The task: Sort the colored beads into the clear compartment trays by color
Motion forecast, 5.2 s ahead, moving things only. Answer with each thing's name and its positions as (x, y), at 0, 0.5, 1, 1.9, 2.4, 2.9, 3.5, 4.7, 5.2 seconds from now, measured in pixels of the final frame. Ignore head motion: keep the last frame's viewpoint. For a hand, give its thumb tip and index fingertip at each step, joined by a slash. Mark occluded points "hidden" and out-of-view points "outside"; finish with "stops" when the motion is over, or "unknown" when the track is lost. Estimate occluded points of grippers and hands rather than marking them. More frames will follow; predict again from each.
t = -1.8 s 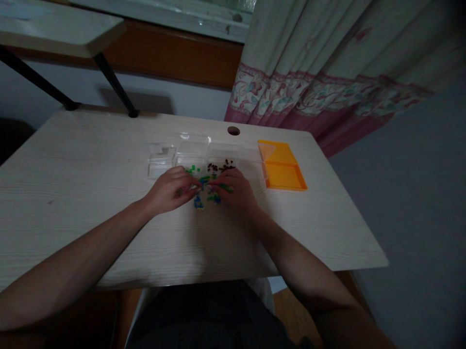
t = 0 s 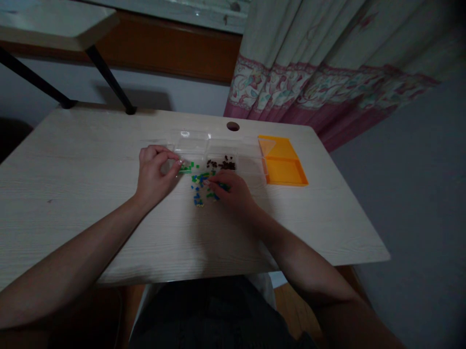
left hand: (183, 163)/(178, 160) (180, 161)/(180, 157) (181, 162)/(181, 157) (193, 179)/(179, 189) (196, 185)/(183, 192) (197, 185)/(183, 193) (196, 185)/(180, 193) (196, 188)/(199, 183) (194, 182)/(194, 177)
right hand: (207, 183)/(203, 184) (207, 184)/(204, 186) (206, 185)/(203, 186) (214, 195)/(210, 194) (213, 192)/(209, 194) (206, 190)/(203, 187) (204, 189)/(203, 188) (206, 186)/(201, 185) (208, 182)/(203, 180)

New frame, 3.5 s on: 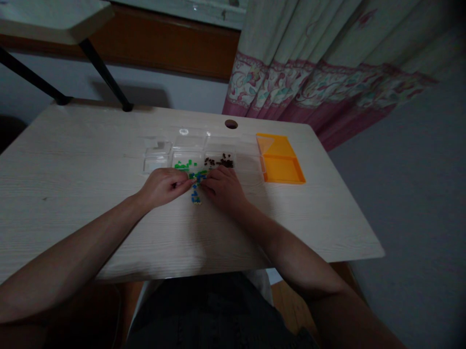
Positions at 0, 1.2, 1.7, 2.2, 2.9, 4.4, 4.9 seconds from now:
green bead: hidden (198, 183) (193, 176) (181, 161) (182, 163) hidden hidden
left hand: (193, 183)/(178, 190) (194, 186)/(196, 181) (191, 179)/(191, 175) (179, 164)/(179, 164) (181, 164)/(182, 164) (192, 179)/(194, 175) (192, 179)/(194, 176)
right hand: (202, 187)/(201, 186) (203, 184)/(199, 183) (205, 179)/(200, 178) (209, 175)/(205, 175) (211, 177)/(207, 177) (209, 187)/(210, 186) (208, 188)/(208, 187)

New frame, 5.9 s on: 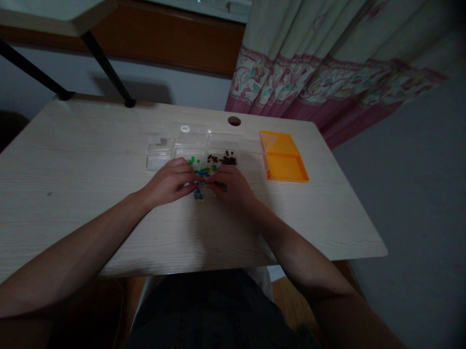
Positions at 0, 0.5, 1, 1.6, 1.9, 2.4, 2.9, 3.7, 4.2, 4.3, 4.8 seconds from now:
green bead: (203, 181) (202, 181) (187, 160) (187, 160) (187, 160) hidden hidden hidden hidden hidden hidden
green bead: hidden hidden hidden hidden hidden hidden hidden (199, 179) (197, 174) (196, 173) (191, 164)
left hand: (198, 187)/(203, 182) (198, 186)/(201, 183) (187, 162)/(185, 161) (186, 163)/(185, 161) (186, 163)/(185, 161) (188, 165)/(191, 159) (198, 187)/(204, 178) (198, 183)/(202, 178) (196, 177)/(199, 171) (195, 177)/(199, 170) (191, 167)/(191, 162)

